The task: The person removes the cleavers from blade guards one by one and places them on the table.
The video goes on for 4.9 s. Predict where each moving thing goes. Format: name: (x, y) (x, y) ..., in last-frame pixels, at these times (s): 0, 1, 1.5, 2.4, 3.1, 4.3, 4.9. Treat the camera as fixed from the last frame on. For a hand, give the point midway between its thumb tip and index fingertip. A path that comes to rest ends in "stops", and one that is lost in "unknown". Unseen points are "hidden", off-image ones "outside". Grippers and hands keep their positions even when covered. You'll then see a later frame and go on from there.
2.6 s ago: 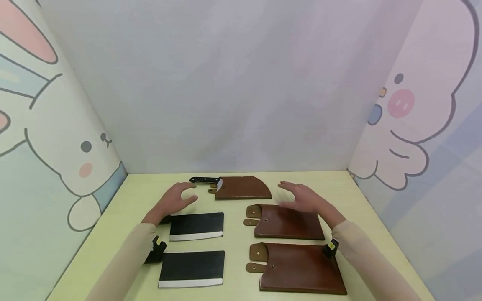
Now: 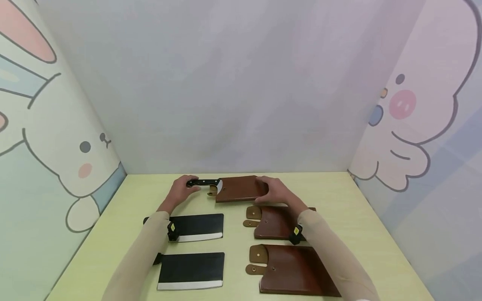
silver cleaver with black handle: (219, 184) (221, 191) (222, 194) (222, 197) stops
brown leather blade guard: (242, 189) (245, 196) (245, 200) (246, 204) (247, 205) (253, 200) (256, 199)
left hand: (197, 185) (200, 192) (201, 196) (202, 197) (200, 197) (198, 195) (194, 194)
right hand: (255, 191) (260, 197) (259, 201) (258, 207) (261, 206) (268, 201) (271, 200)

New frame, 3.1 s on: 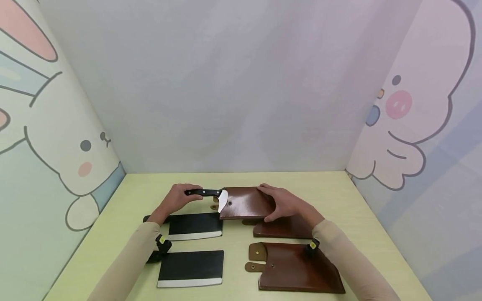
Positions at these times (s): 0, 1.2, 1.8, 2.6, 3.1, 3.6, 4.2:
silver cleaver with black handle: (223, 196) (223, 196) (220, 196) (215, 194) (212, 191) (207, 190) (201, 190)
brown leather blade guard: (247, 203) (253, 199) (255, 197) (257, 195) (259, 192) (264, 192) (270, 188)
left hand: (201, 196) (199, 194) (194, 193) (189, 189) (185, 187) (179, 186) (171, 185)
right hand: (261, 205) (268, 200) (270, 199) (272, 197) (274, 194) (278, 194) (285, 190)

